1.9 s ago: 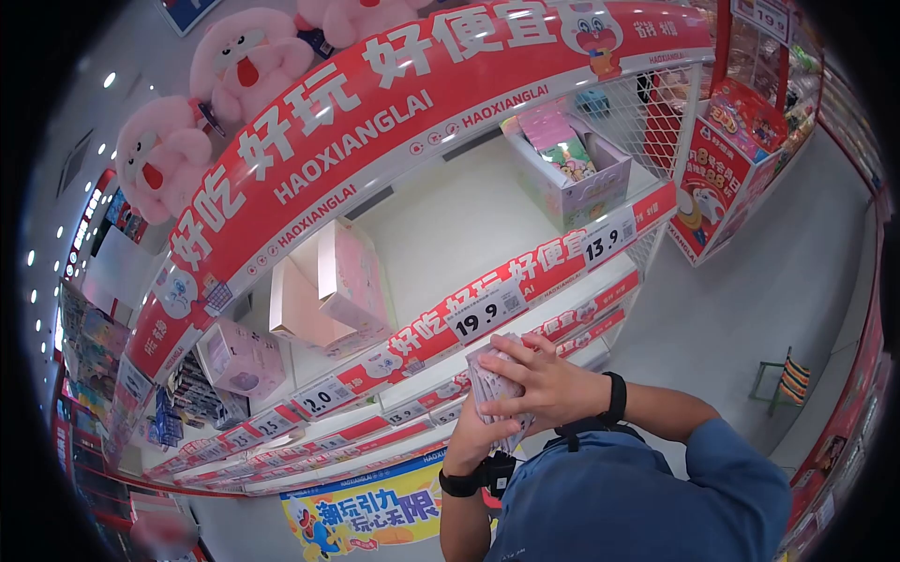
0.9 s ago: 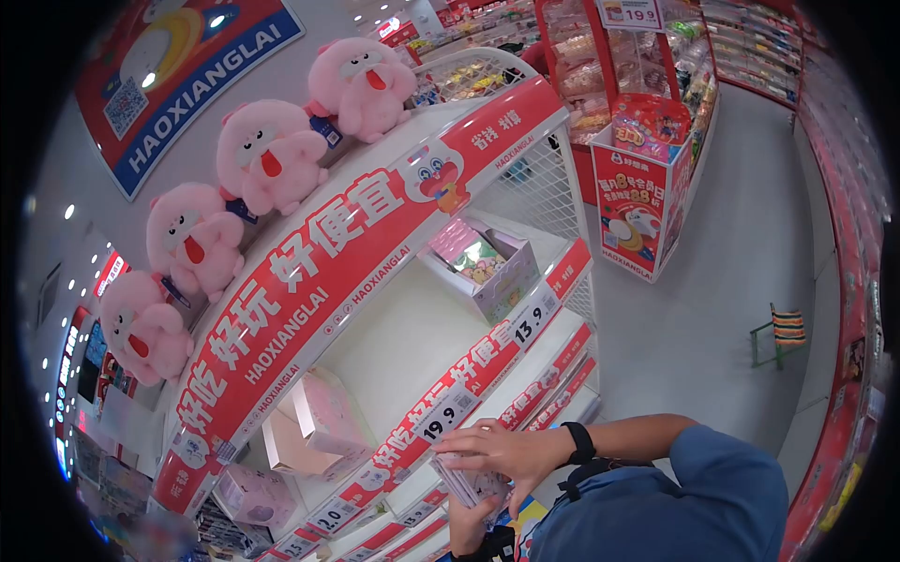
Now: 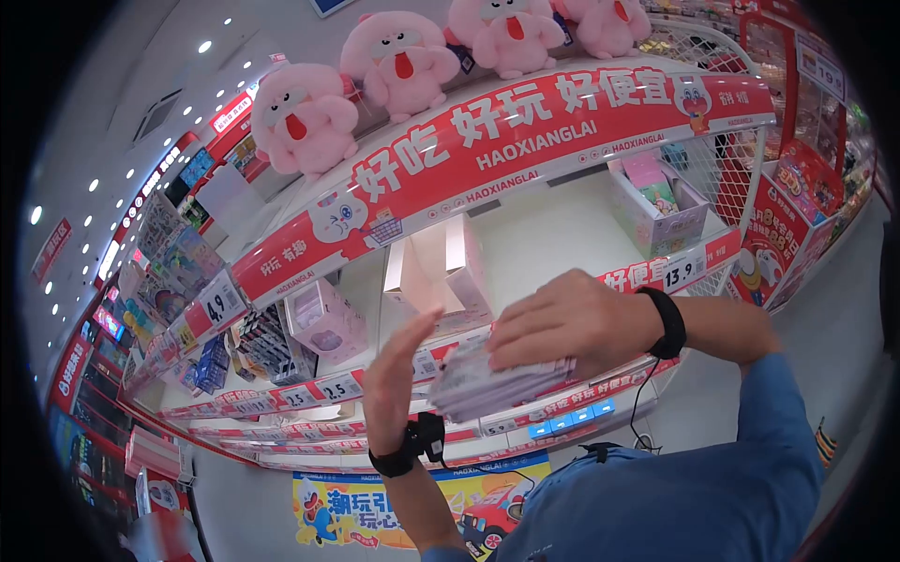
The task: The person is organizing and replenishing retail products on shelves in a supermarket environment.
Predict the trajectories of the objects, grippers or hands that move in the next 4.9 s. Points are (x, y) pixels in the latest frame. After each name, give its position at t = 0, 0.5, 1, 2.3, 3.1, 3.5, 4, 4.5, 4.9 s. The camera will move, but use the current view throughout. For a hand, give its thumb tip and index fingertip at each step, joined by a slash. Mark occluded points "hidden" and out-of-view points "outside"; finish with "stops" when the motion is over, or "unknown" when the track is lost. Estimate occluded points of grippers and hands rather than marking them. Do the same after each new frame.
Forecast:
stack of pale pink card packets: (499, 379) (414, 250) (427, 249) (437, 265) (440, 259) (441, 268) (444, 274) (441, 265) (439, 256)
pale pink open-front display box: (436, 275) (441, 288) (446, 283) (449, 286) (450, 281) (453, 287) (452, 288) (450, 284) (452, 277)
left hand: (398, 388)/(419, 312) (401, 283)/(390, 271) (404, 286)/(392, 272) (415, 285)/(406, 267) stops
right hand: (527, 363)/(503, 359) (434, 250)/(438, 233) (447, 224)/(455, 211) (446, 274)/(448, 242) (454, 240)/(441, 232) (438, 260)/(427, 246) (434, 268)/(456, 256) (434, 248)/(452, 240) (440, 228)/(441, 219)

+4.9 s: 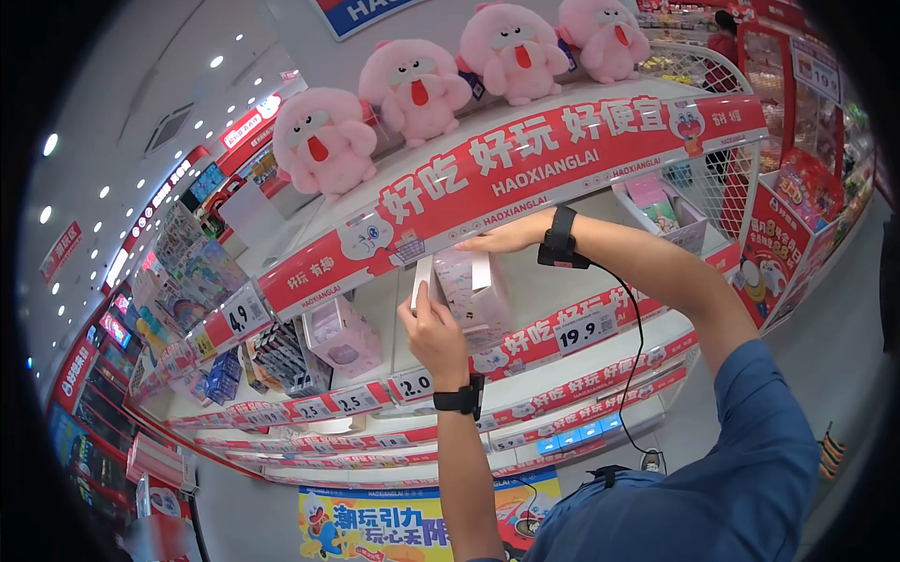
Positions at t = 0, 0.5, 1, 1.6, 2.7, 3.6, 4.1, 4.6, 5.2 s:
left hand: (433, 302)/(425, 285) (467, 288)/(471, 281) (474, 275)/(472, 277) (486, 270)/(472, 275) (492, 275)/(488, 272) (494, 278)/(483, 272) (493, 280)/(485, 276) (490, 278)/(486, 270) (408, 360)/(400, 345)
right hand: (456, 248)/(455, 239) (460, 251)/(471, 246) (465, 255)/(478, 247) (467, 250)/(468, 246) (472, 253)/(460, 253) (471, 249)/(461, 249) (473, 250)/(462, 250) (507, 290)/(472, 268) (487, 311)/(459, 263)

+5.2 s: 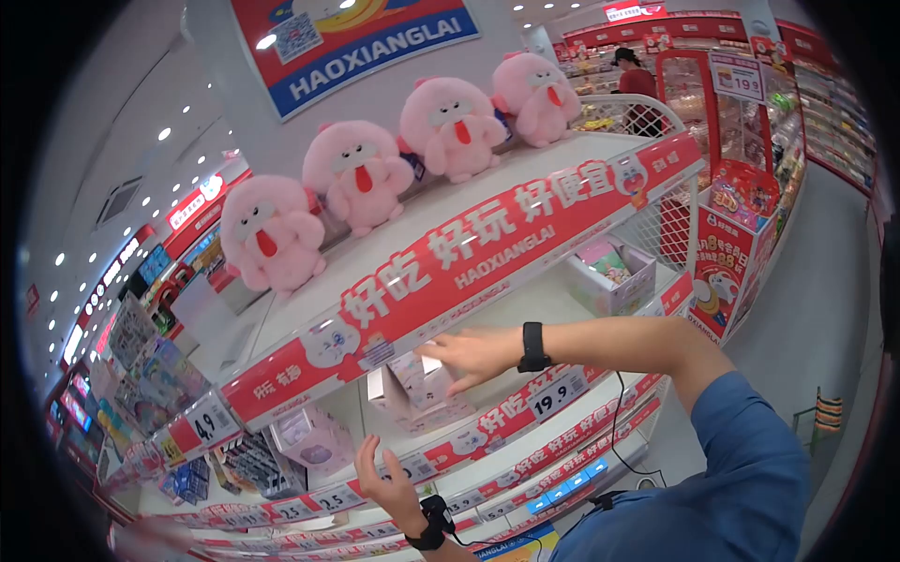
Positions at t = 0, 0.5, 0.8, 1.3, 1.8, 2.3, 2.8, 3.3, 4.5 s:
pale pink open-front display box: (418, 389) (404, 384) stops
stack of purple card packets: hidden (286, 430) (286, 430) (286, 430) (286, 430) (295, 430) (303, 429) stops
lilac display box: (312, 438) (312, 438) (312, 438) (313, 433) (332, 435) (330, 439) stops
left hand: (387, 454)/(375, 440) (409, 448)/(398, 439) (389, 472)/(380, 455) (319, 450)/(304, 438) (343, 453)/(332, 443) (343, 456)/(327, 442) (343, 459)/(331, 451) stops
right hand: (458, 395)/(422, 352) (427, 381)/(421, 351) (431, 381)/(415, 340) (444, 471)/(415, 445) (329, 440)/(308, 430) (321, 433)/(313, 419) (314, 430)/(310, 421) (319, 425)/(318, 414) (326, 436)/(308, 419)

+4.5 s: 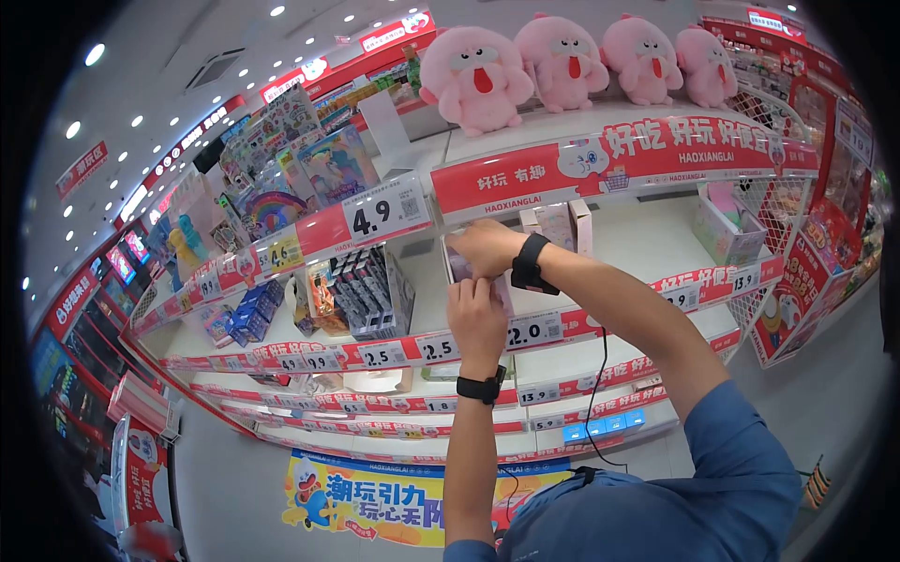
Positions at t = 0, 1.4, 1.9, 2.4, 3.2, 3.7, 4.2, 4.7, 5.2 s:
stack of purple card packets: (463, 263) (604, 364) (591, 333) (597, 324) (568, 323) (573, 336) (577, 333) (587, 343) (566, 373)
lilac display box: (478, 278) (459, 272) stops
left hand: (491, 291)/(488, 281) (576, 387)/(618, 369) (611, 373)/(591, 328) (619, 356)/(574, 316) (564, 360)/(584, 313) (565, 384)/(580, 337) (574, 378)/(582, 329) (580, 396)/(606, 341) (535, 430)/(578, 372)
right hand: (478, 271)/(463, 251) (618, 370)/(592, 331) (599, 359)/(602, 295) (585, 350)/(599, 311) (613, 355)/(612, 290) (581, 379)/(568, 332) (587, 389)/(575, 339) (615, 368)/(604, 279) (587, 389)/(567, 340)

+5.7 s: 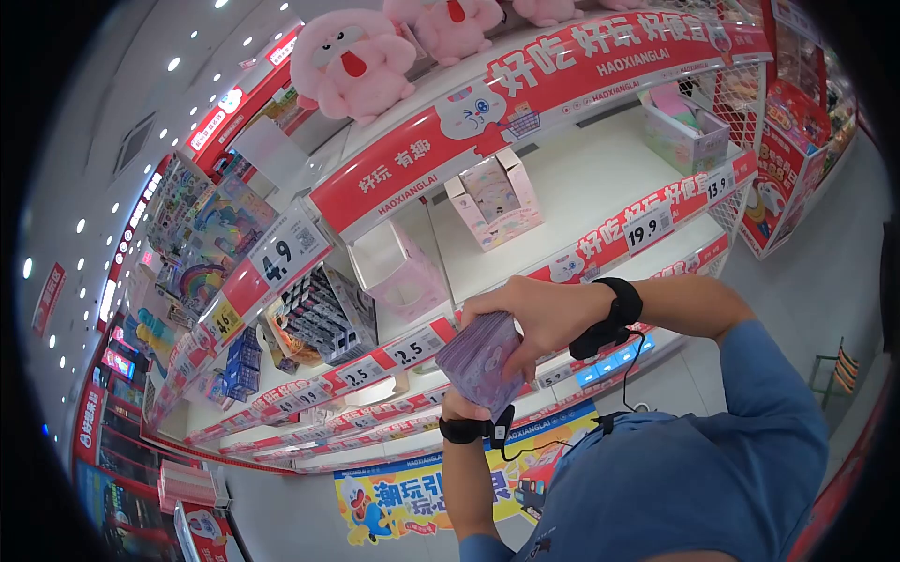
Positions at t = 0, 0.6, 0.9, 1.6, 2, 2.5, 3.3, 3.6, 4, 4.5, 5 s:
stack of purple card packets: (485, 361) (383, 277) (357, 266) (372, 257) (376, 254) (376, 251) (382, 251) stops
lilac display box: (398, 271) (406, 295) (396, 283) (396, 277) (395, 274) stops
left hand: (481, 422)/(512, 333) (411, 299)/(388, 277) (410, 300)/(385, 275) (412, 296)/(389, 274) (413, 295)/(391, 273) (414, 294)/(387, 269) (413, 287)/(398, 275) (415, 287)/(398, 274) (426, 282)/(396, 266) (415, 275)/(391, 264) (420, 269)/(396, 276)
right hand: (510, 378)/(468, 337) (413, 274)/(391, 270) (372, 270)/(355, 252) (388, 266)/(367, 228) (400, 266)/(379, 225) (384, 271)/(391, 243) (378, 234)/(379, 230) (378, 237)/(377, 232) (387, 254)/(383, 249) (443, 310)/(401, 287) (545, 278)/(537, 251)

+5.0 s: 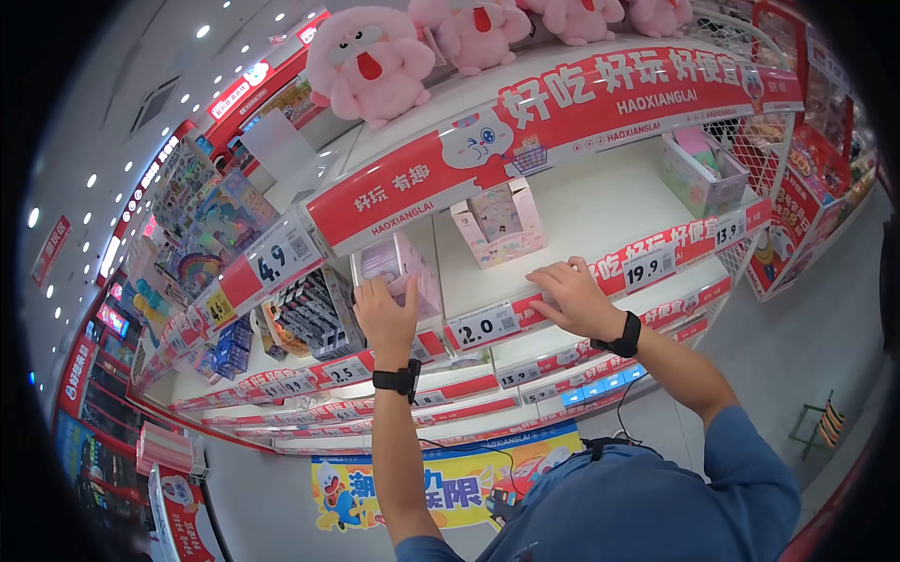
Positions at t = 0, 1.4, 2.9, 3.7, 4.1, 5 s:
left hand: (414, 281)/(390, 285) (308, 329)/(299, 339) (349, 322)/(296, 319) (400, 297)/(370, 277) (407, 287)/(390, 279) (649, 319)/(643, 280)
right hand: (536, 307)/(532, 279) (539, 306)/(533, 280) (538, 305)/(533, 280) (542, 306)/(540, 285) (543, 308)/(541, 284) (737, 504)/(742, 500)

